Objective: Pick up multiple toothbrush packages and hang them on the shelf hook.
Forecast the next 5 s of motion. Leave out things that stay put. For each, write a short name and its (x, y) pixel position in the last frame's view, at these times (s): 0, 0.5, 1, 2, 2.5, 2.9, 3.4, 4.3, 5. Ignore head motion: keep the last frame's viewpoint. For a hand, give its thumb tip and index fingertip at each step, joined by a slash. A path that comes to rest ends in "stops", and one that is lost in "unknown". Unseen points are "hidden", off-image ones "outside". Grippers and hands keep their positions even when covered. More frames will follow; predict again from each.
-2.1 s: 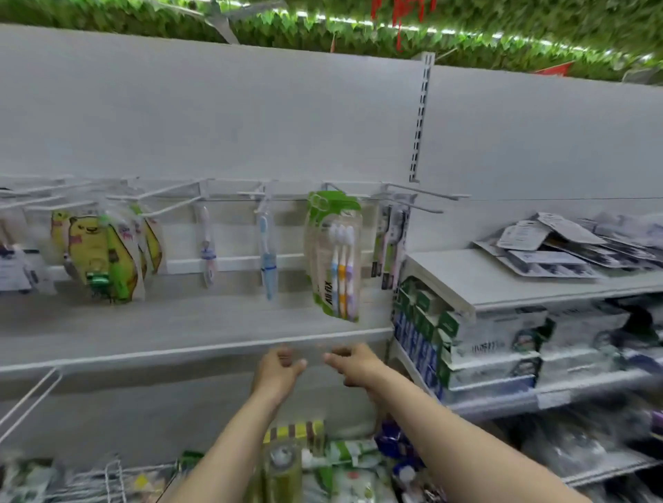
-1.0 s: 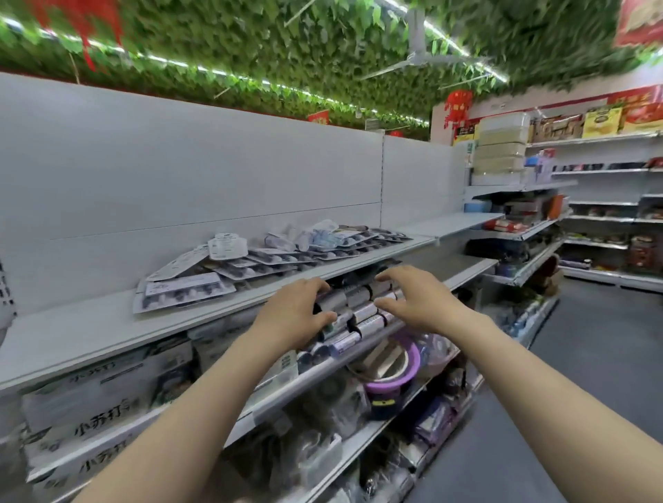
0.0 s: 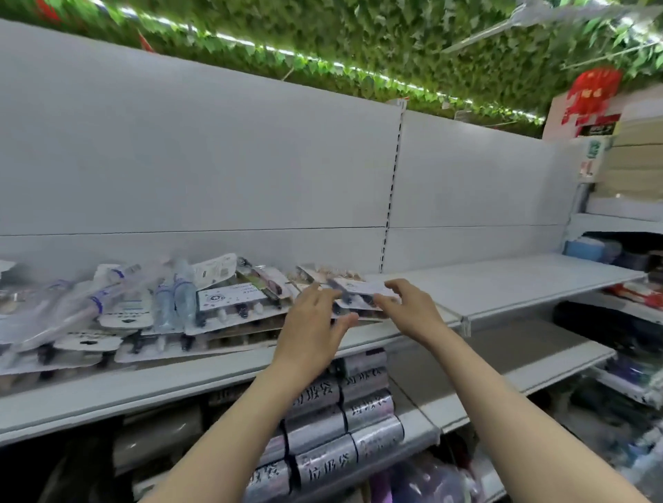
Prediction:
white six-pack of toothbrushes: (347, 286) (367, 278) (368, 248) (293, 272) (292, 268) (290, 273) (294, 261) (264, 367) hidden
white six-pack of toothbrushes: hidden (459, 272) (459, 272) (389, 282) (386, 275) (376, 280) (402, 250) (511, 342) hidden
left hand: (355, 311)/(342, 291) (374, 287)/(349, 279) (376, 246)/(339, 234) (289, 279)/(268, 262) (284, 278)/(265, 259) (281, 279)/(238, 261) (283, 278)/(257, 257) (230, 455)/(159, 431) unknown
right hand: (375, 295)/(387, 285) (391, 275)/(394, 267) (406, 247)/(411, 239) (352, 324)/(348, 280) (355, 313)/(363, 272) (355, 285)/(359, 294) (414, 263)/(418, 254) (459, 355)/(477, 348) unknown

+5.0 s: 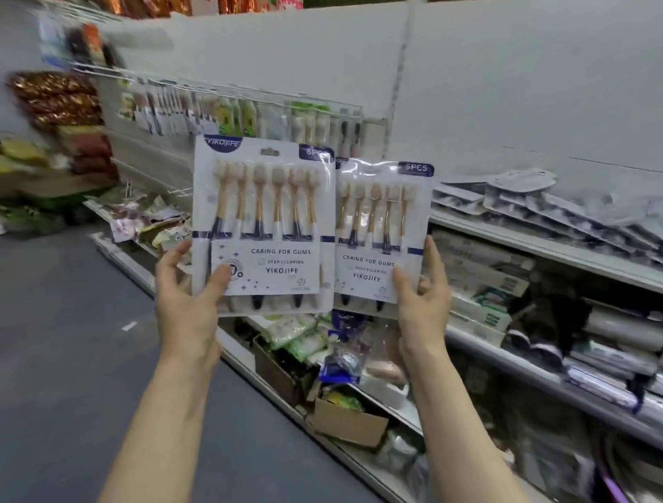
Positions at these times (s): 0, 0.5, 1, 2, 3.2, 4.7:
white six-pack of toothbrushes: (264, 226) (127, 179) (93, 141) (109, 115) (145, 124) (191, 120)
white six-pack of toothbrushes: (379, 236) (224, 183) (178, 151) (189, 124) (223, 102) (223, 102)
left hand: (231, 266)/(196, 240) (97, 201)/(66, 182) (66, 152)/(42, 138) (78, 116)/(70, 106) (115, 124)/(112, 113) (165, 125)/(162, 117)
right hand: (395, 268)/(427, 236) (217, 193)/(229, 167) (160, 148)/(173, 130) (148, 118)/(159, 106) (136, 101)/(144, 99) (180, 96)/(188, 98)

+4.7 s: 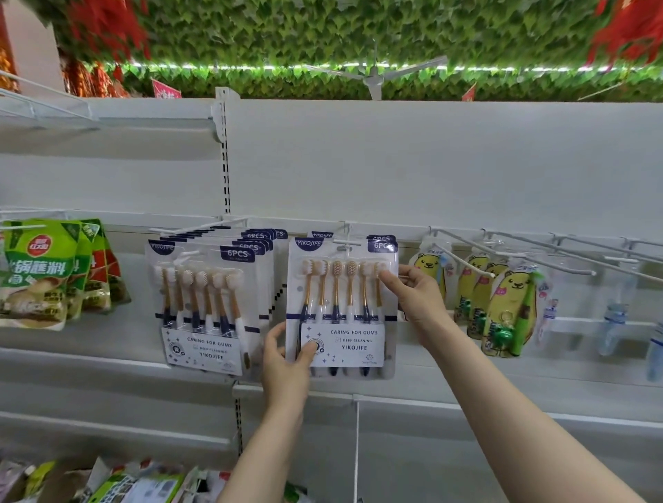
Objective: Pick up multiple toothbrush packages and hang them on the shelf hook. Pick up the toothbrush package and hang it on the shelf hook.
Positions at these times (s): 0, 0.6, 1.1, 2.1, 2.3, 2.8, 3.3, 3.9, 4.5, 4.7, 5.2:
left hand: (314, 345)/(292, 325) (318, 333)/(297, 316) (322, 355)/(283, 343) outside unknown
right hand: (382, 269)/(384, 267) (376, 262)/(383, 263) (386, 309)/(400, 301) unknown

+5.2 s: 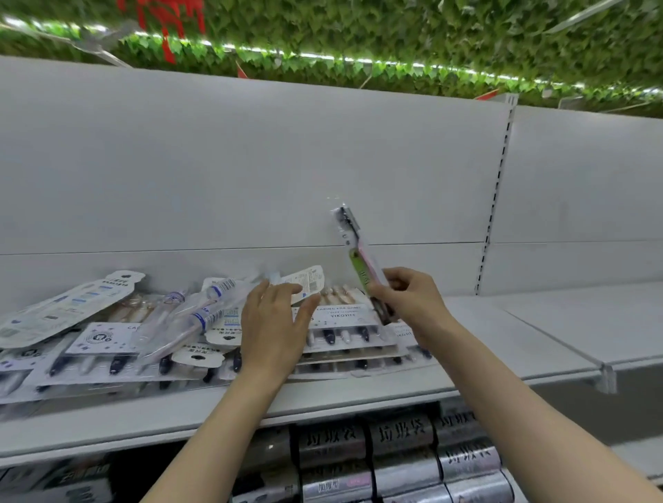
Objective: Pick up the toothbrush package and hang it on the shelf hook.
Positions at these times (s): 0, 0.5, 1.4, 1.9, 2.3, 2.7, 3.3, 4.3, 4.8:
pink toothbrush in green-labeled pack: (362, 262) (317, 256) (334, 257) (355, 255) (331, 276) (177, 344) outside outside outside
blue toothbrush in clear tube: hidden (280, 315) (285, 293) (287, 255) (256, 288) (108, 382) hidden outside outside
left hand: (314, 291)/(299, 288) (274, 277)/(270, 277) (298, 306)/(268, 295) (287, 280)/(274, 271) (287, 322)/(272, 306) (163, 423)/(134, 397) unknown
right hand: (369, 288)/(371, 278) (310, 285)/(320, 266) (332, 274)/(335, 266) (356, 270)/(355, 264) (346, 289)/(337, 290) (188, 369)/(175, 376) outside outside outside

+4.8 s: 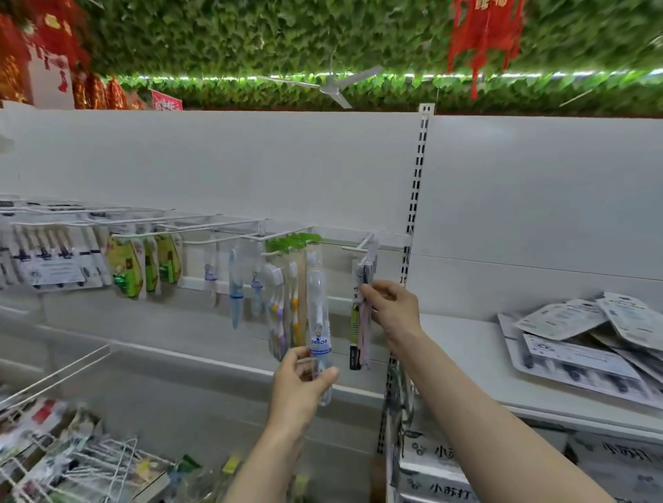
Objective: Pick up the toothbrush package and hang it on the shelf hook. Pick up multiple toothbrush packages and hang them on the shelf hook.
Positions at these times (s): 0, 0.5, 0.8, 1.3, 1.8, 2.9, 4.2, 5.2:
pink toothbrush in green-labeled pack: (362, 308) (345, 298) (345, 298) (345, 298) (345, 298) (345, 298) hidden hidden
blue toothbrush in clear tube: (320, 334) (285, 340) (231, 348) (171, 316) (190, 306) (220, 289) hidden hidden
left hand: (337, 372)/(321, 353) (291, 384)/(281, 359) (228, 391)/(227, 369) (165, 343)/(168, 330) (182, 335)/(182, 321) (206, 358)/(202, 346) outside outside
right hand: (358, 289)/(365, 288) (298, 301)/(304, 300) (225, 315)/(230, 315) (164, 281)/(167, 283) (187, 280)/(190, 279) (208, 326)/(232, 323) outside outside

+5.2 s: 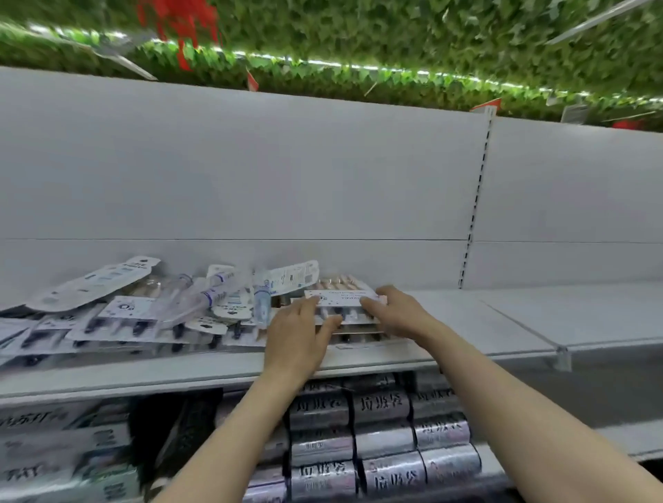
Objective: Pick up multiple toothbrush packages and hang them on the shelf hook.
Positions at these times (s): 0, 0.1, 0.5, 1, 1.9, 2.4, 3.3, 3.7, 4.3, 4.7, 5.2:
white six-pack of toothbrushes: (342, 300) (353, 299) (414, 278) (317, 265) (292, 287) (292, 285) (300, 291) (309, 293) (293, 296) (218, 323) outside
white six-pack of toothbrushes: hidden hidden (468, 301) (468, 301) (377, 301) (371, 292) (415, 244) (439, 230) (423, 231) (452, 249) hidden
left hand: (337, 311)/(316, 293) (352, 310)/(330, 292) (404, 290)/(369, 273) (297, 292)/(269, 281) (276, 313)/(254, 304) (275, 311)/(256, 302) (282, 314)/(260, 301) (286, 316)/(268, 299) (262, 329)/(244, 296) (172, 380)/(136, 344) outside
right hand: (363, 298)/(377, 292) (379, 289)/(396, 287) (436, 291)/(434, 291) (388, 288)/(387, 288) (347, 283)/(361, 291) (351, 289)/(371, 293) (424, 259)/(432, 245) (451, 255)/(468, 234) (441, 252)/(464, 228) (418, 258)/(438, 231) (222, 289)/(243, 259)

